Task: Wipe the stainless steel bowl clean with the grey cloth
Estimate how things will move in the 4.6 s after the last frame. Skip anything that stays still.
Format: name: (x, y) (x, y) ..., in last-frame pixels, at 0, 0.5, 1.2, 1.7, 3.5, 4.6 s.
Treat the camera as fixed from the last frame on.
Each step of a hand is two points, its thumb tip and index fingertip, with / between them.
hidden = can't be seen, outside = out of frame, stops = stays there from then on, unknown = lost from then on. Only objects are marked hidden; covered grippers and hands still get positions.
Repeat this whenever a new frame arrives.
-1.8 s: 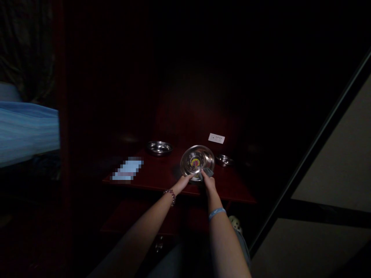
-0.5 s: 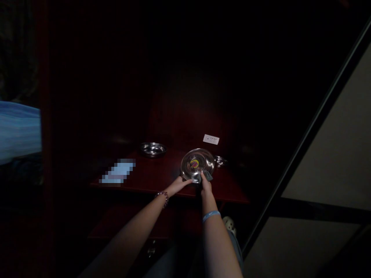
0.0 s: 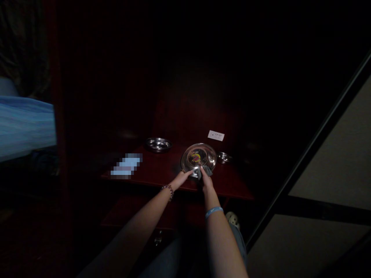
grey cloth: (205, 171) (213, 169) (214, 170) (208, 171) (213, 168) (213, 170)
right hand: (200, 168)/(199, 171) (206, 168)/(208, 169) (208, 167)/(207, 170) (203, 167)/(202, 170) (207, 167)/(208, 169) (206, 167)/(207, 169)

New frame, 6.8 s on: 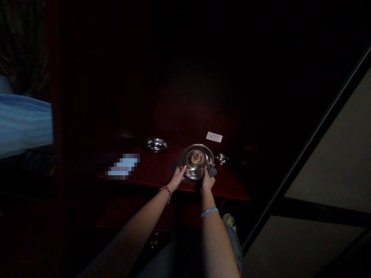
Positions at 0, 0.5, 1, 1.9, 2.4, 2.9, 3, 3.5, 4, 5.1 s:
large stainless steel bowl with sticker: (197, 161) (196, 162) (194, 162) (197, 166) (202, 173) (200, 169) (199, 168) (197, 165) (197, 167) (197, 168)
grey cloth: (212, 171) (215, 169) (221, 168) (207, 162) (203, 166) (192, 173) (192, 173) (204, 167) (207, 160) (195, 173)
right hand: (205, 167)/(206, 170) (208, 166)/(209, 169) (217, 164)/(216, 165) (206, 169)/(210, 165) (204, 168)/(205, 168) (191, 173)/(194, 172) (190, 175)/(193, 173) (204, 170)/(209, 169) (208, 165)/(212, 162) (206, 170)/(206, 164)

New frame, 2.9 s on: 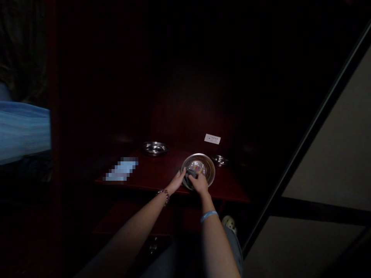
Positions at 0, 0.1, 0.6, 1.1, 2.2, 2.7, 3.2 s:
grey cloth: (191, 175) (190, 176) (202, 169) (205, 162) (193, 175) (192, 172) (189, 170)
right hand: (189, 176)/(192, 175) (189, 177)/(192, 175) (202, 172)/(207, 171) (205, 167)/(209, 164) (204, 172)/(204, 166) (199, 171)/(195, 170) (183, 176)/(183, 171)

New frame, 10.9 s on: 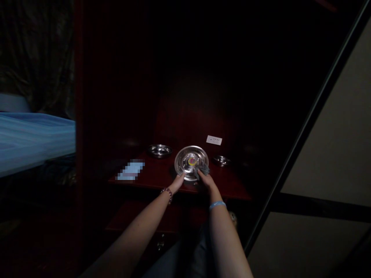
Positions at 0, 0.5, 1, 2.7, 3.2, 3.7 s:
grey cloth: (201, 170) (206, 169) (211, 169) (200, 173) (202, 173) (210, 170)

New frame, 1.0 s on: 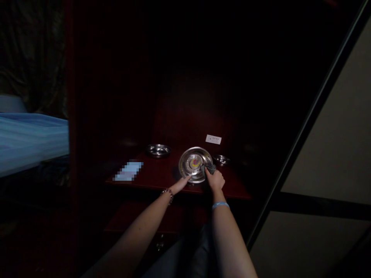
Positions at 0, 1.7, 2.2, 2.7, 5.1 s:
grey cloth: (210, 168) (199, 173) (201, 173) (210, 170) (197, 174)
right hand: (206, 169)/(212, 174) (196, 172)/(194, 174) (200, 172)/(201, 174) (208, 169)/(212, 176) (195, 173)/(194, 176)

